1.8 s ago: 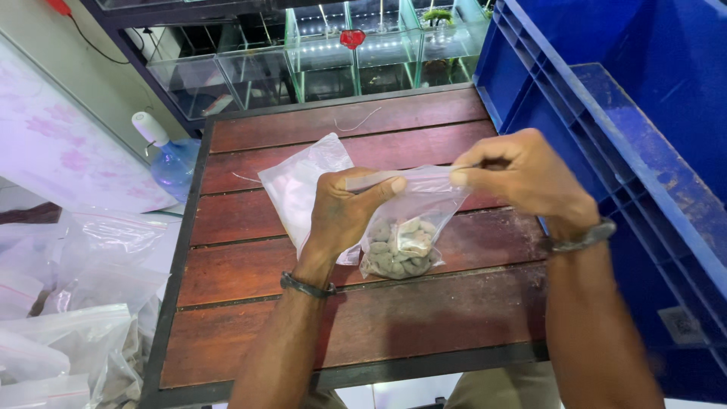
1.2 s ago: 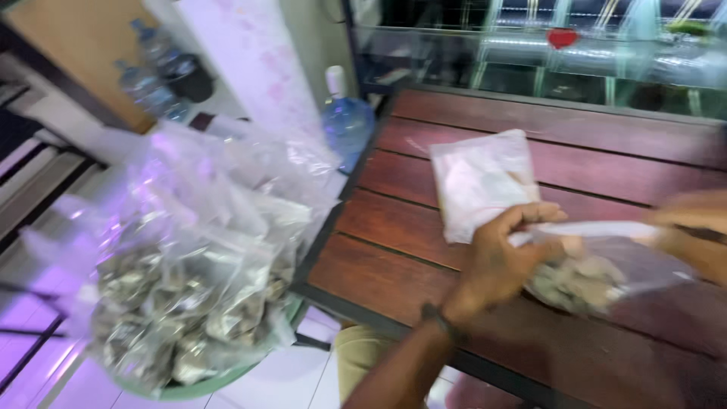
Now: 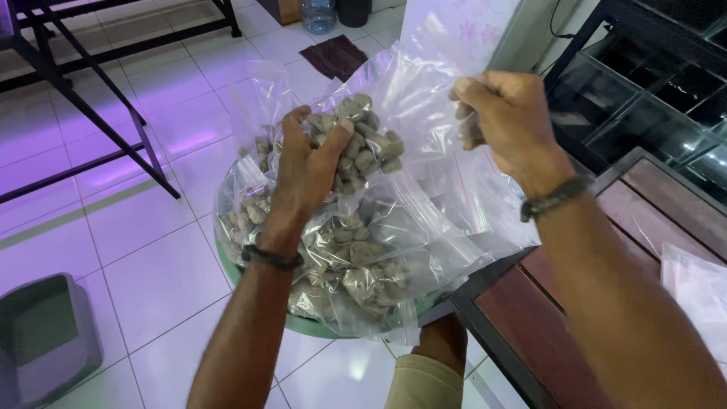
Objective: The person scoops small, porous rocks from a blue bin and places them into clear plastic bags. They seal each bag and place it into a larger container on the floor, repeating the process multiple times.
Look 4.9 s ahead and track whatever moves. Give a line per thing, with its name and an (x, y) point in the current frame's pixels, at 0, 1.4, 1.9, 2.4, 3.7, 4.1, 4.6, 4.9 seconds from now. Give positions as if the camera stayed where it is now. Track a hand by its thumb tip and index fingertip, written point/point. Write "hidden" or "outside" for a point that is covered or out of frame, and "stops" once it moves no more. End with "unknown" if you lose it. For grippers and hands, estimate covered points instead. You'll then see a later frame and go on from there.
pack of empty plastic bags: (699, 293) (720, 328) (707, 318) (693, 308) (719, 304) stops
left hand: (348, 128)/(312, 114) (711, 375)/(713, 372) outside (715, 390)/outside outside (657, 373)/(643, 372) (675, 383)/(664, 365) outside
right hand: (456, 90)/(453, 106) outside outside outside (696, 381)/outside outside outside outside

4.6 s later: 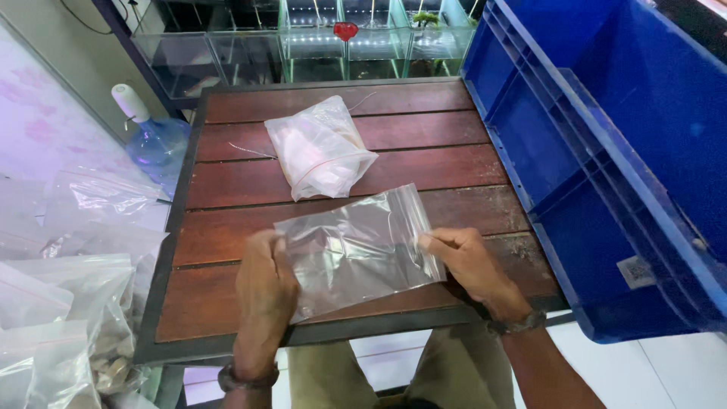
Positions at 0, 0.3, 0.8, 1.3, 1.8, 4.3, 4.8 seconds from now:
clear zip bag: (356, 251) (345, 248) (343, 242) (338, 237) (336, 241) hidden hidden
left hand: (286, 248)/(278, 242) (397, 274)/(386, 268) (381, 266)/(386, 279) (414, 271)/(391, 261) (393, 250)/(386, 265) unknown
right hand: (424, 241)/(411, 243) (406, 264)/(409, 268) (392, 282)/(398, 283) (394, 258)/(391, 259) (398, 248)/(393, 259) (554, 184)/(535, 175) (653, 274)/(587, 251)

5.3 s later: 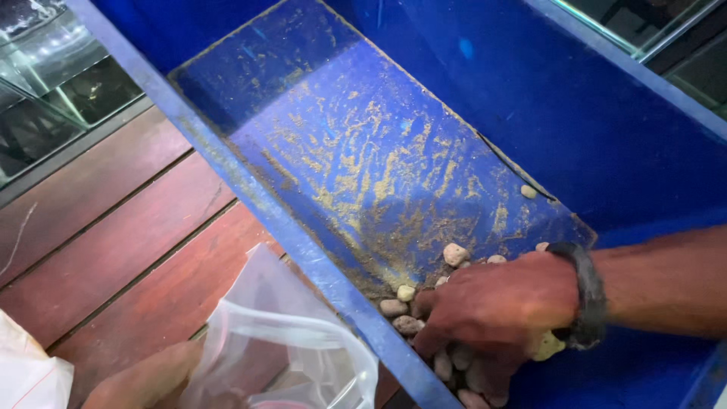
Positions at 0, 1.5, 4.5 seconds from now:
clear zip bag: (284, 347) outside (292, 362)
handful of small porous rocks: (460, 354) (163, 355) (278, 352)
left hand: (257, 304)/(253, 264) (188, 397)/(192, 404) (246, 407)/(235, 360)
right hand: (508, 386)/(407, 382) outside/(167, 397) (502, 394)/(471, 377)

